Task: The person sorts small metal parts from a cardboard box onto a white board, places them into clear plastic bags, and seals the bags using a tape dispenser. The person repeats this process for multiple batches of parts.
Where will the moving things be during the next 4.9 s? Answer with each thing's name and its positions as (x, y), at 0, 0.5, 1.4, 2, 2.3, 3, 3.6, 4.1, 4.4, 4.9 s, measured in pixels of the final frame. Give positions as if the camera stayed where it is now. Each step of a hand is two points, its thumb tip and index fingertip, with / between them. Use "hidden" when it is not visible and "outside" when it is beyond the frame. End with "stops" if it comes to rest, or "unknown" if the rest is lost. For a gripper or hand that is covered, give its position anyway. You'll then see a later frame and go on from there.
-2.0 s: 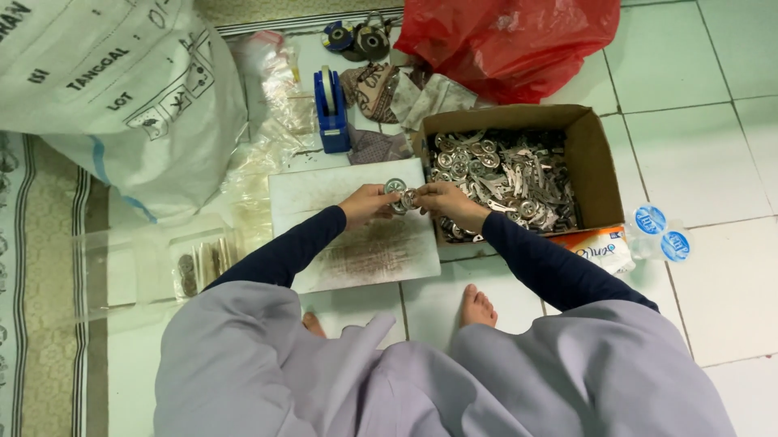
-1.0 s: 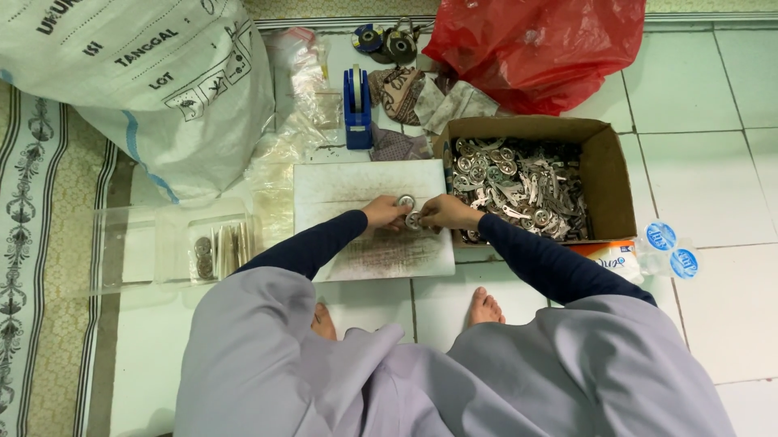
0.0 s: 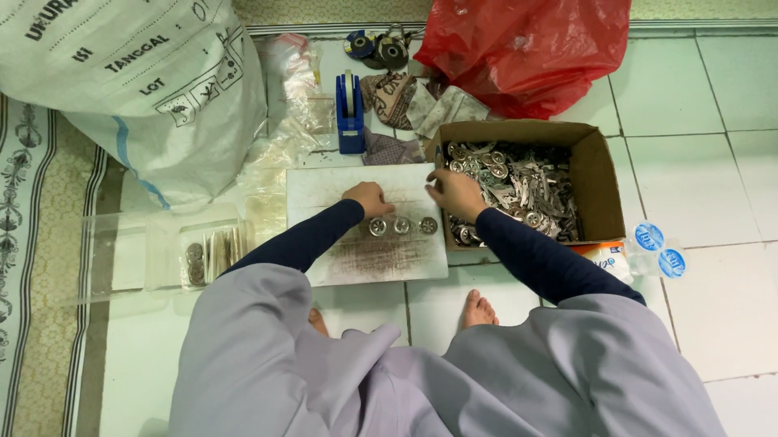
round metal disc: hidden hidden hidden hidden hidden hidden hidden (388, 165) (397, 163) (411, 186)
left hand: (392, 206)/(378, 213) (481, 171)/(476, 168) (460, 176)/(466, 163) (459, 175)/(467, 164) (463, 167)/(466, 169) (485, 145)/(478, 140) (430, 147)/(441, 156) (371, 160)/(387, 158) (365, 172)/(371, 164) (368, 185)/(365, 179)
right hand: (429, 189)/(429, 181) (497, 183)/(492, 171) (484, 181)/(480, 172) (483, 185)/(485, 179) (487, 182)/(492, 179) (492, 134)/(480, 145) (435, 152)/(432, 150) (390, 169)/(389, 156) (400, 157)/(400, 156) (412, 181)/(414, 178)

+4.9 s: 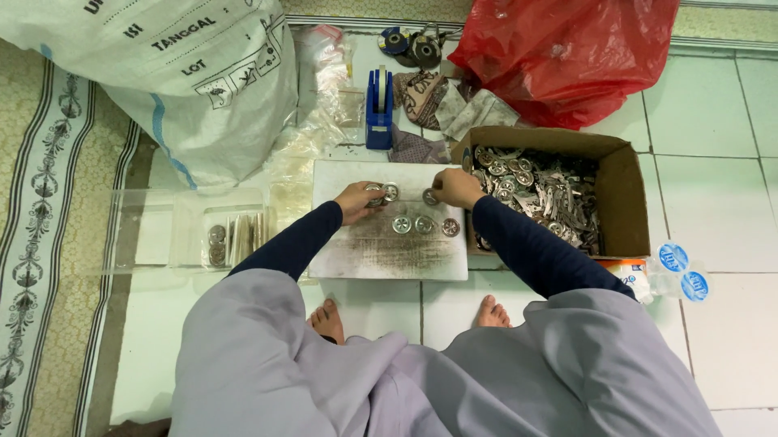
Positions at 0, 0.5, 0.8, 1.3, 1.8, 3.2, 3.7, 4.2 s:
round metal disc: (432, 197) (453, 207) stops
round metal disc: (389, 192) (435, 193) (434, 189) (427, 201) stops
left hand: (388, 192)/(385, 185) (435, 194)/(429, 188) (436, 188)/(427, 188) (401, 183)/(409, 176) (417, 180)/(410, 175) (441, 162)/(436, 157) (431, 168)/(430, 163) (407, 182)/(407, 174)
right hand: (434, 192)/(436, 188) (441, 181)/(441, 180) (434, 192)/(434, 183) (429, 191)/(428, 182) (415, 190)/(418, 185) (462, 170)/(464, 168) (459, 182)/(463, 176) (450, 201)/(449, 189)

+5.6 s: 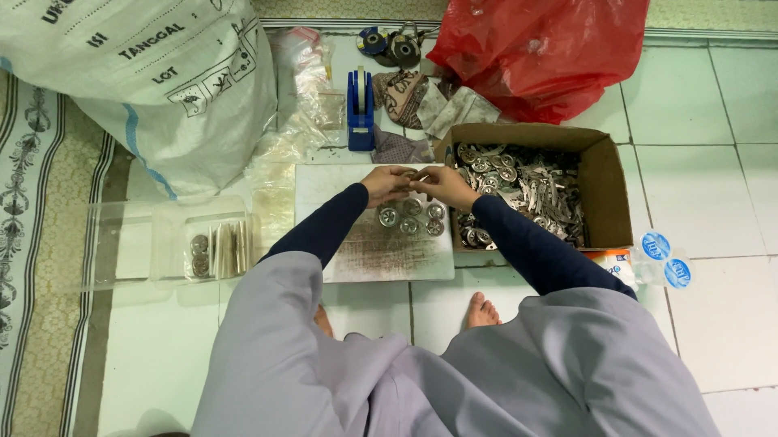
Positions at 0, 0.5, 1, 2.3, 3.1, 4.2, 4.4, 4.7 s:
round metal disc: hidden hidden hidden hidden hidden (404, 172) (373, 183) (358, 192)
left hand: (414, 180)/(415, 171) (397, 159)/(393, 157) (392, 178)/(389, 171) (453, 186)/(458, 171) (471, 203)/(472, 203) (402, 170)/(397, 167) (373, 184)/(368, 179) (357, 187)/(350, 185)
right hand: (409, 186)/(414, 182) (420, 171)/(426, 171) (427, 176)/(430, 167) (483, 167)/(488, 152) (472, 212)/(482, 199) (410, 174)/(410, 164) (379, 181)/(381, 175) (371, 180)/(370, 174)

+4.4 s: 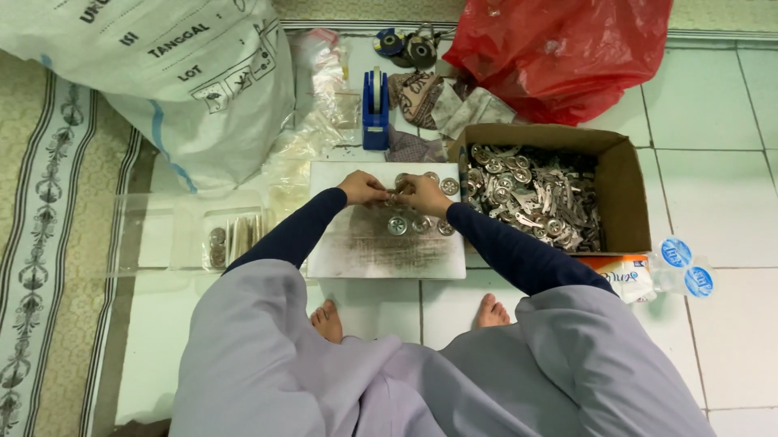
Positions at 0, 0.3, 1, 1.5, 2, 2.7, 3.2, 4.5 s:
round metal disc: (389, 197) (373, 204) stops
small clear plastic bag: hidden hidden hidden hidden (297, 235) (303, 234) (295, 226) (352, 165)
left hand: (389, 197)/(384, 192) (373, 200)/(367, 198) (389, 210)/(402, 188) (360, 189)/(363, 172) (294, 217)/(292, 204) (306, 217)/(307, 215) (298, 214)/(298, 211) (380, 151)/(366, 143)
right hand: (395, 196)/(398, 189) (387, 194)/(386, 188) (419, 218)/(426, 186) (412, 207)/(411, 185) (343, 210)/(337, 189) (298, 205)/(297, 187) (302, 201)/(304, 183) (356, 134)/(365, 146)

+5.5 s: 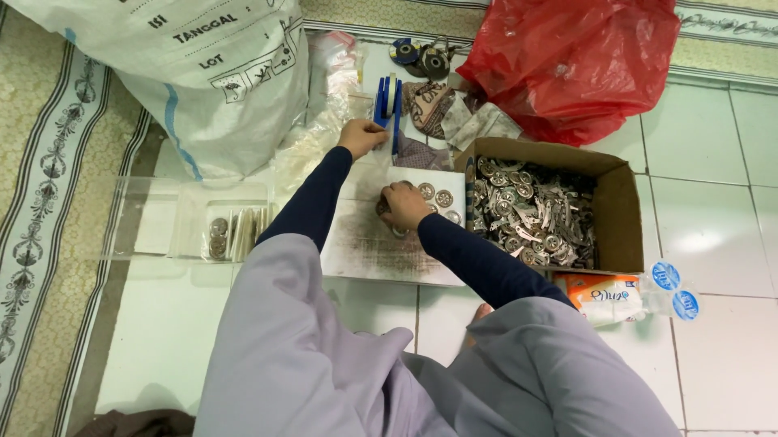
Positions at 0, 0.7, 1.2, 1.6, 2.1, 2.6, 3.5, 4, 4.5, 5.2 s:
round metal disc: (383, 206) (431, 155) (416, 170) hidden hidden hidden hidden hidden hidden hidden
small clear plastic bag: (371, 166) (402, 175) (401, 181) (404, 173) (359, 138) (389, 177) (405, 181) (374, 144) (391, 182) (404, 198)
left hand: (387, 135)/(383, 130) (417, 171)/(413, 166) (412, 168)/(409, 165) (413, 152)/(410, 149) (367, 106)/(361, 104) (407, 159)/(403, 154) (415, 170)/(412, 166) (371, 128)/(368, 127) (405, 170)/(405, 167) (419, 191)/(416, 189)
right hand: (384, 216)/(386, 194) (434, 152)/(438, 151) (416, 168)/(421, 167) (415, 163)/(420, 162) (412, 183)/(412, 169) (412, 180)/(411, 175) (415, 169)/(419, 169) (421, 188)/(426, 174) (421, 194)/(425, 188) (423, 200)/(429, 180)

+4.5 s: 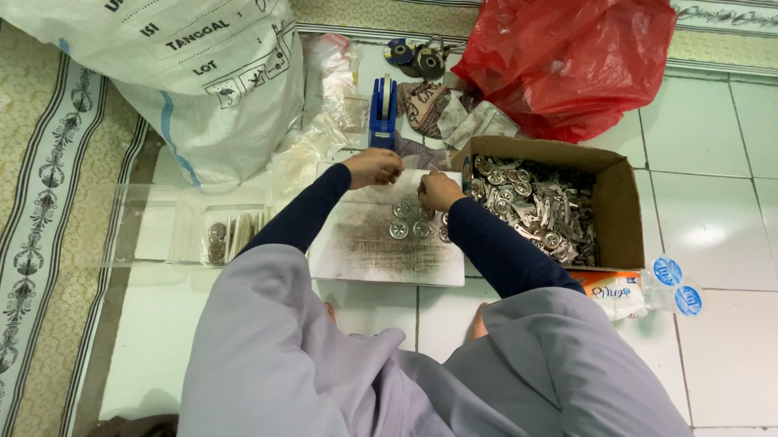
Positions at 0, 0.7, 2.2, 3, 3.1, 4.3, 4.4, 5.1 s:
round metal disc: (401, 210) (401, 210) (401, 210) (402, 211) (403, 211) (425, 191) (419, 194) hidden
small clear plastic bag: (391, 182) (404, 198) (397, 172) (373, 168) (379, 188) (412, 188) (400, 189) (341, 159)
left hand: (404, 169)/(405, 166) (419, 190)/(417, 188) (405, 153)/(402, 152) (399, 147)/(393, 143) (405, 162)/(399, 160) (410, 176)/(410, 172) (407, 170)/(406, 165) (333, 126)/(333, 122)
right hand: (421, 193)/(425, 187) (424, 199)/(429, 179) (408, 150)/(412, 152) (409, 216)/(403, 199) (410, 216)/(407, 200) (429, 168)/(429, 173) (429, 170)/(428, 174) (407, 215)/(413, 206)

